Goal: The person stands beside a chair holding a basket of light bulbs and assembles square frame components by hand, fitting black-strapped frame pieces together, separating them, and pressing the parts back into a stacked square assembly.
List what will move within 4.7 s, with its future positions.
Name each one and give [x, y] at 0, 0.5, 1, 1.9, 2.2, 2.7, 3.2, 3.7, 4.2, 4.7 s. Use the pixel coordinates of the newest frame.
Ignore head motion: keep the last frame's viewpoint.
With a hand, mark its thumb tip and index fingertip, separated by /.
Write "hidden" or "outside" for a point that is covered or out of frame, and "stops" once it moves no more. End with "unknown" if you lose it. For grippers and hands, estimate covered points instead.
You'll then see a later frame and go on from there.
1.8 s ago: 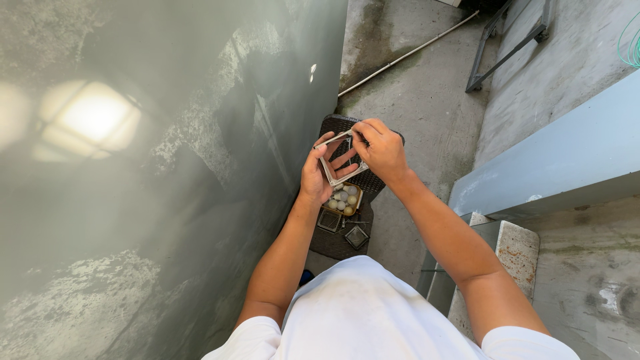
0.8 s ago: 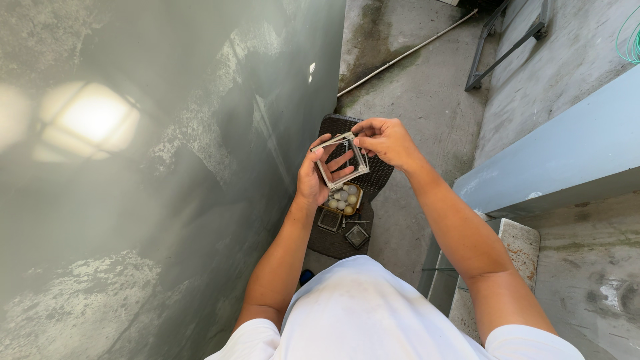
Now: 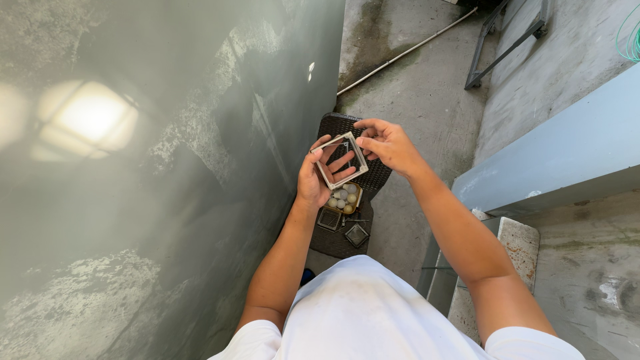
clear square frame with black band: [339, 160] [331, 153] [328, 148] [336, 153] [337, 162] [336, 167] [337, 168] [328, 164] [330, 161] [334, 167]
left hand: [319, 150]/[329, 136] [310, 145]/[319, 131] [305, 141]/[317, 127] [314, 142]/[326, 132] [317, 146]/[331, 141] [318, 150]/[331, 145] [339, 156]/[312, 141] [304, 149]/[326, 132] [298, 146]/[329, 128] [304, 147]/[339, 132]
right hand: [359, 140]/[356, 128] [360, 154]/[356, 150] [362, 150]/[359, 147] [364, 154]/[343, 152] [365, 148]/[344, 153] [352, 161]/[346, 160] [342, 165]/[341, 155] [329, 170]/[330, 154] [334, 202]/[332, 182] [335, 160]/[330, 152]

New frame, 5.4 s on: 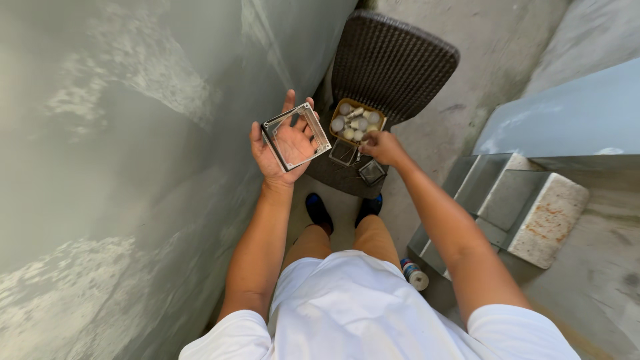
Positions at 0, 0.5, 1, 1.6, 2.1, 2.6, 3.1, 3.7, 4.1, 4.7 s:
clear square frame with black band: [296, 137] [293, 150] [298, 150] [295, 155] [319, 162] [346, 160] [372, 151] [367, 122] [387, 124] [387, 104]
clear square frame with black band: [343, 152] [342, 151] [343, 152] [339, 155] [362, 139] [402, 119] [457, 100] [435, 124] [429, 130] [417, 124]
left hand: [252, 123]/[291, 92] [263, 141]/[292, 118] [274, 145]/[297, 123] [273, 147]/[293, 128] [292, 150]/[326, 128] [304, 143]/[362, 111] [335, 125]/[390, 100] [361, 92]/[382, 76] [402, 98]/[390, 75] [424, 79]/[389, 66]
right hand: [355, 147]/[362, 137] [345, 150]/[352, 152] [341, 154]/[354, 157] [342, 155]/[350, 155] [371, 138]/[375, 130] [445, 110]/[416, 102] [505, 92]/[442, 63] [463, 121]/[432, 81] [432, 130]/[426, 85] [445, 122]/[407, 92]

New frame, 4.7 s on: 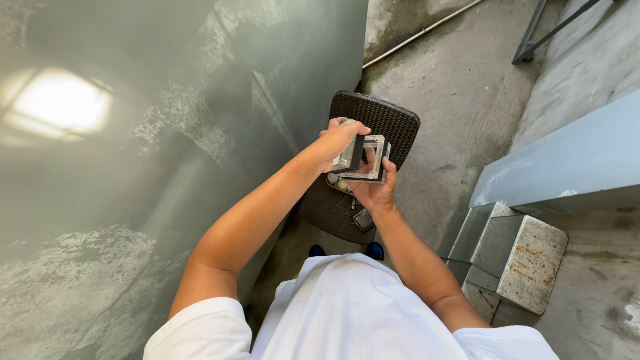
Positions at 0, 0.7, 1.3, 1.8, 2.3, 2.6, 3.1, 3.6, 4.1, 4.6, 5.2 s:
clear square frame with black band: [346, 147] [319, 152] [327, 142] [338, 140] [327, 144] [326, 148] [328, 149] stops
left hand: [365, 127]/[349, 123] [315, 121]/[327, 125] [331, 109]/[345, 125] [346, 106]/[359, 120] [334, 110]/[348, 128] [333, 115]/[346, 131] [337, 119]/[346, 129] [340, 122]/[336, 118] stops

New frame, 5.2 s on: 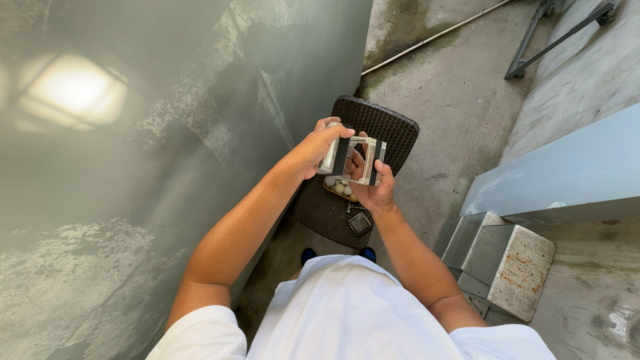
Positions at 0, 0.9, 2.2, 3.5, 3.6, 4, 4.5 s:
left hand: [348, 129]/[337, 120] [347, 130]/[338, 121] [346, 145]/[338, 131] [346, 150]/[332, 128] stops
right hand: [378, 162]/[361, 135] [375, 161]/[362, 134] [367, 162]/[353, 147] [360, 165]/[350, 143] [359, 164]/[349, 143] [347, 166]/[340, 148] [343, 177]/[338, 147]

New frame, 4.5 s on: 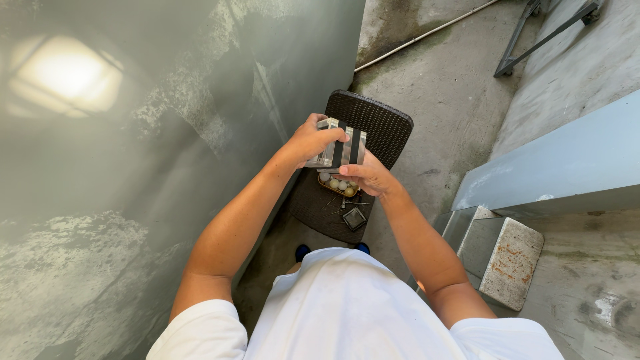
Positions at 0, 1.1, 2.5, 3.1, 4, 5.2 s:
clear square frame with black band: [330, 144] [328, 139] [325, 140] [324, 142] [322, 143] [321, 126]
clear square frame with black band: [353, 149] [352, 143] [348, 145] [348, 145] [347, 147] [344, 122]
left hand: [343, 137]/[328, 120] [341, 132]/[323, 114] [337, 132]/[322, 113] [335, 134]/[322, 115] [334, 135]/[322, 115] [328, 103]/[339, 107]
right hand: [342, 168]/[336, 139] [338, 165]/[333, 136] [341, 142]/[334, 131] [341, 142]/[333, 133] [340, 142]/[334, 133] [358, 106]/[351, 98]

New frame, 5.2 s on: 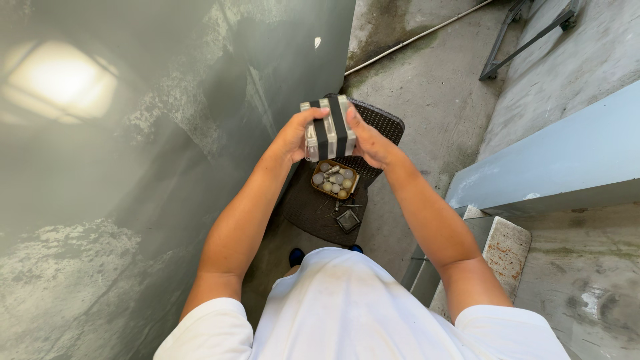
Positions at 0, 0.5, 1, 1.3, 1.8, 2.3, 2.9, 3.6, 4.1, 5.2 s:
clear square frame with black band: [317, 130] [318, 120] [312, 132] [297, 132] [321, 143] [343, 145] [334, 152] [356, 153] [359, 147] [338, 172]
clear square frame with black band: [340, 126] [333, 104] [328, 112] [327, 120] [352, 136] [367, 143] [362, 147] [364, 142] [359, 135] [333, 170]
left hand: [324, 107]/[334, 111] [307, 92]/[325, 94] [297, 103]/[323, 100] [297, 119]/[312, 98] [339, 164]/[317, 92] [354, 175]/[346, 96] [353, 178]/[330, 107] [378, 176]/[390, 79] [354, 184]/[339, 114] [333, 198]/[326, 147]
right hand: [354, 111]/[345, 102] [321, 147]/[356, 99] [322, 162]/[341, 114] [356, 144]/[360, 104] [345, 168]/[359, 93] [404, 121]/[368, 109] [377, 132]/[360, 109] [394, 143]/[349, 123] [393, 136]/[344, 119] [367, 162]/[326, 144]

